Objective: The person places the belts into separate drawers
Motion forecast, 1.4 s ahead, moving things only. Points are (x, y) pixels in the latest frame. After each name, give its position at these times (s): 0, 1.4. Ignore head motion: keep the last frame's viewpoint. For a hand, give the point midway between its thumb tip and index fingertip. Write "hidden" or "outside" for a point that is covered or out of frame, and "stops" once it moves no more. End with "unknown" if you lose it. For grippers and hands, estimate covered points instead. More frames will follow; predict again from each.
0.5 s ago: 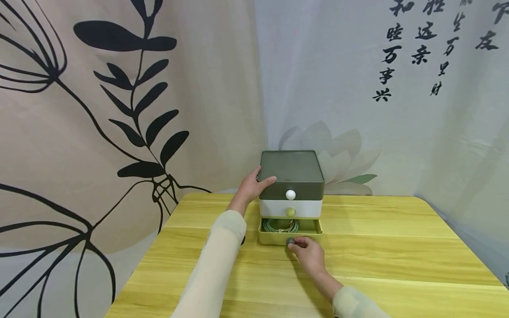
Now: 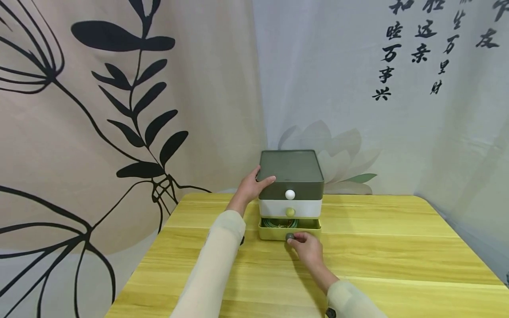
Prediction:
right hand: (286, 237) (287, 227)

